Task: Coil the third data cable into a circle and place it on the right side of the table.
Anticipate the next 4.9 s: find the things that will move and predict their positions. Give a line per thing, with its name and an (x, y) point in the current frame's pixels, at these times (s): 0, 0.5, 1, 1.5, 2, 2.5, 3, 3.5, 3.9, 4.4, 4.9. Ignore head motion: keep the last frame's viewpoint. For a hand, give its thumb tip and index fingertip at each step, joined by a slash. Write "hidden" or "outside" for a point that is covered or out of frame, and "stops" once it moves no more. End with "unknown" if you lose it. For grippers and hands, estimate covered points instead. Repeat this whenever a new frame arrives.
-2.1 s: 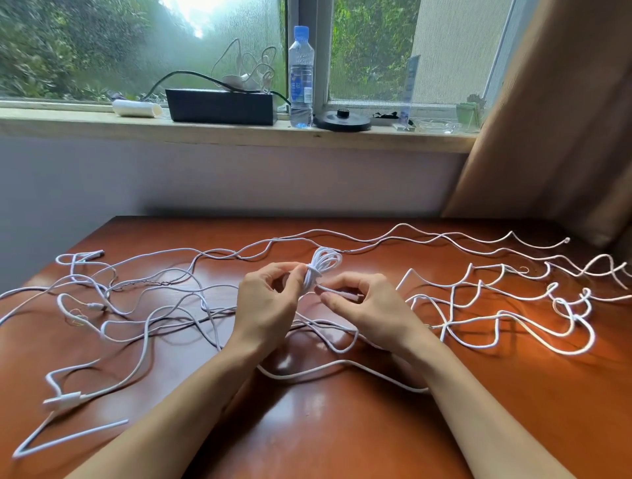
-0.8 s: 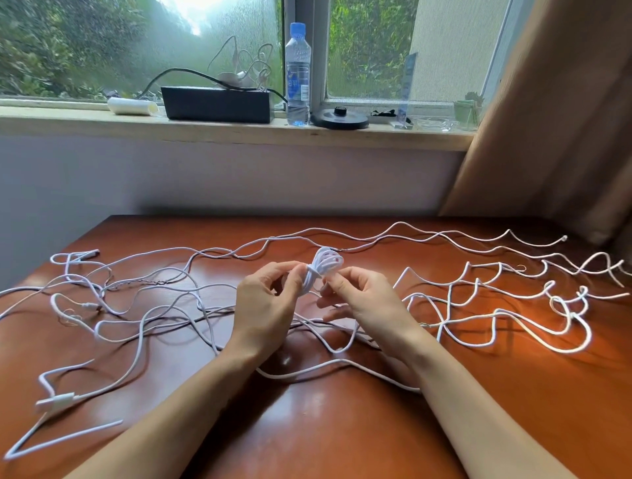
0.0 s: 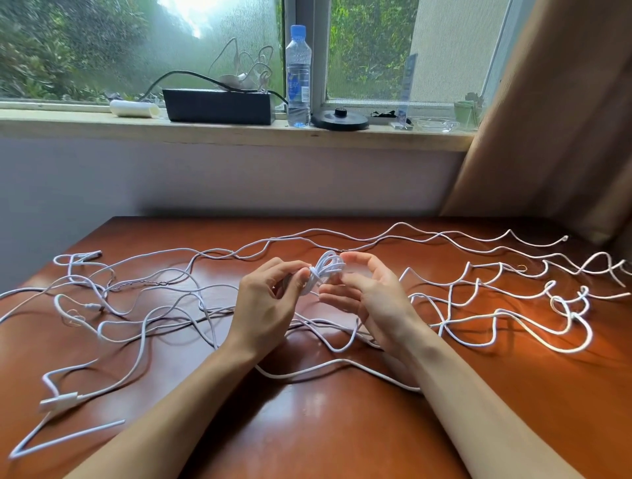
white data cable: (318, 272) (316, 271) (319, 274) (319, 281) (327, 289) (321, 284) (317, 284) (376, 300) (512, 328) outside outside
left hand: (305, 271)/(313, 269) (303, 271)/(311, 268) (306, 274)/(313, 270) (305, 277)/(312, 273) (312, 286)/(321, 280) (303, 280)/(309, 280) (307, 282)/(309, 282) (366, 315)/(357, 294) (498, 338)/(483, 310) outside/(622, 331) outside
right hand: (338, 275)/(336, 260) (333, 269)/(330, 257) (324, 281)/(340, 259) (336, 285)/(340, 264) (344, 266)/(342, 268) (355, 270)/(341, 263) (336, 289)/(335, 277) (395, 308)/(398, 285) (532, 339)/(533, 317) outside outside

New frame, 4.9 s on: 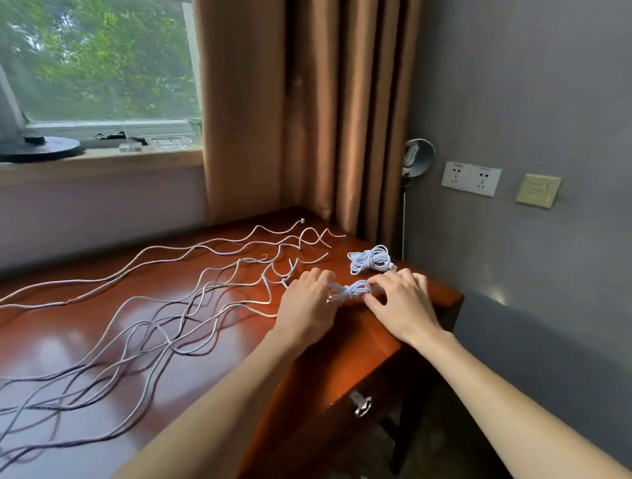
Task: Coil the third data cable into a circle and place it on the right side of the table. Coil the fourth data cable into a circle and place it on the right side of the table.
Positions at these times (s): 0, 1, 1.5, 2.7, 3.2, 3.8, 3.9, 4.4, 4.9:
white data cable: (349, 290) (363, 273) (360, 272) (360, 272) (360, 272) (360, 272) (360, 272) (360, 272) hidden
white data cable: (138, 410) (138, 410) (138, 410) (155, 413) (121, 414) (204, 341) (192, 349) (166, 359) (132, 385)
left hand: (344, 295)/(337, 274) (347, 281)/(342, 257) (300, 306)/(296, 284) (261, 312)/(264, 308) (236, 315)/(240, 312) (159, 336)/(166, 340) (133, 334)/(144, 340) (19, 333)/(40, 331) outside
right hand: (364, 290)/(367, 282) (381, 279)/(385, 266) (344, 295)/(342, 279) (287, 275)/(281, 272) (254, 285)/(251, 277) (177, 305)/(171, 295) (161, 311)/(156, 308) (85, 311)/(93, 313) (16, 329)/(19, 325)

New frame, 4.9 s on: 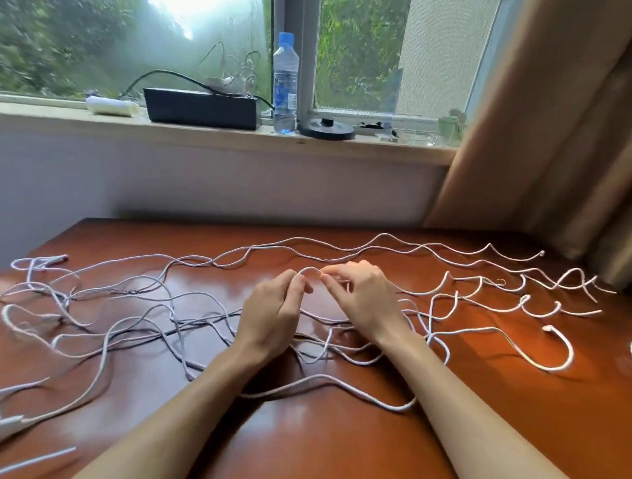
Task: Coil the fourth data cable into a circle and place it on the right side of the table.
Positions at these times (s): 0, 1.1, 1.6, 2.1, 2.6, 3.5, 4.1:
white data cable: (326, 346) (321, 349) (314, 338) (312, 323) (292, 315) (293, 291) (292, 276)
left hand: (299, 275)/(308, 291) (291, 275)/(304, 294) (256, 254)/(272, 271) (262, 259)/(276, 266) (242, 256)/(265, 243) (282, 265)/(300, 261) (295, 277)/(295, 325)
right hand: (323, 275)/(320, 272) (331, 283)/(329, 279) (331, 287)/(329, 272) (323, 299)/(318, 292) (299, 323)/(294, 324) (329, 279)/(320, 265) (327, 276)/(331, 262)

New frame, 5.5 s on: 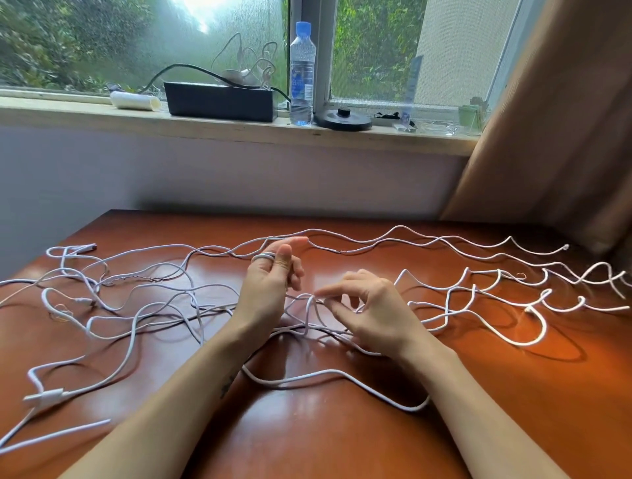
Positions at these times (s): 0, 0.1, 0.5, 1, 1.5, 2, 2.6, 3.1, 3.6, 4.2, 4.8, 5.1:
white data cable: (296, 295) (298, 293) (307, 279) (301, 281) (298, 260) (287, 259) (283, 279) (274, 284) (275, 282) (283, 271) (287, 269) (290, 272)
left hand: (288, 243)/(306, 240) (292, 248)/(309, 245) (305, 260)/(319, 264) (318, 278)/(302, 299) (305, 262)/(311, 313) (271, 250)/(282, 280) (251, 240)/(268, 235) (262, 240)/(284, 240) (266, 245)/(284, 246) (286, 250)/(301, 258) (316, 276)/(295, 293) (317, 271)/(283, 304)
right hand: (327, 301)/(315, 294) (330, 293)/(321, 287) (355, 258)/(352, 243) (348, 261)/(353, 241) (337, 272)/(340, 262) (358, 257)/(349, 249) (333, 294)/(333, 293) (322, 294)/(316, 297) (343, 270)/(333, 261) (363, 256)/(357, 237) (363, 251)/(377, 238) (354, 255)/(362, 260)

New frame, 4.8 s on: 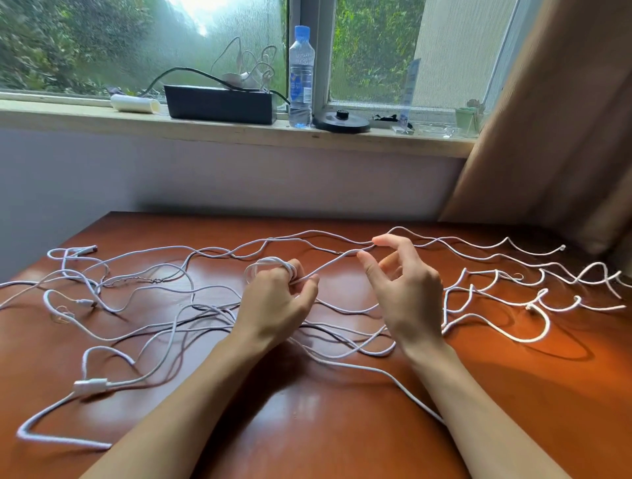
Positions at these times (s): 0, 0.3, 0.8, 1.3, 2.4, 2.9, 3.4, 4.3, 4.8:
white data cable: (286, 270) (290, 273) (288, 277) (257, 265) (265, 258) (278, 267) (278, 271) (272, 269) (262, 261)
left hand: (315, 276)/(294, 294) (316, 272)/(283, 305) (296, 259)/(289, 298) (248, 253)/(260, 263) (287, 249)/(300, 251) (314, 276)/(312, 288) (319, 278)/(283, 305) (283, 250)/(278, 286) (259, 241)/(257, 269)
right hand: (362, 252)/(376, 239) (353, 256)/(360, 261) (347, 268)/(347, 261) (330, 285)/(328, 267) (335, 275)/(330, 263) (354, 262)/(343, 249) (349, 262)/(361, 249) (353, 261)/(348, 258) (364, 264)/(360, 248)

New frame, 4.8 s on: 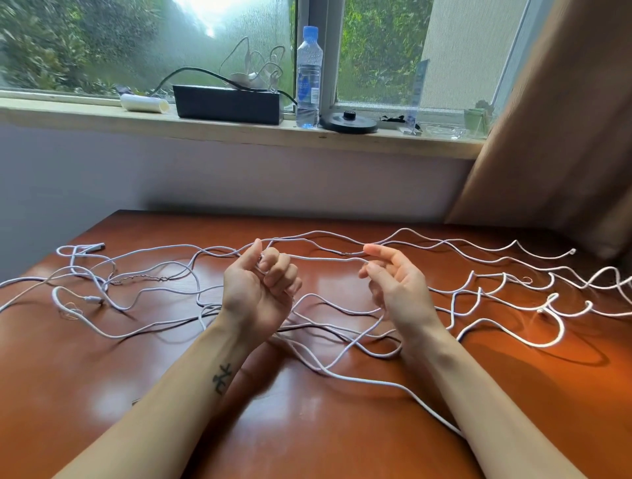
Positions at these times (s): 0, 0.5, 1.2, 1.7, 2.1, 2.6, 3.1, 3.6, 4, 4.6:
white data cable: (269, 261) (263, 258) (274, 260) (281, 265) (284, 266) (296, 274) (296, 281) (266, 263) (266, 262) (272, 262)
left hand: (266, 241)/(263, 269) (248, 236)/(268, 251) (294, 270)/(303, 268) (312, 281)/(317, 283) (321, 270)/(302, 297) (322, 268)/(302, 314) (308, 263)/(304, 305) (273, 248)/(269, 274) (266, 246)/(274, 255) (275, 238)/(294, 233)
right hand: (371, 265)/(366, 249) (351, 283)/(345, 285) (340, 278)/(333, 263) (356, 262)/(351, 246) (354, 262)/(362, 249) (366, 256)/(369, 254) (365, 257)/(367, 255) (370, 253)/(372, 242) (363, 263)/(371, 270) (325, 297)/(328, 296)

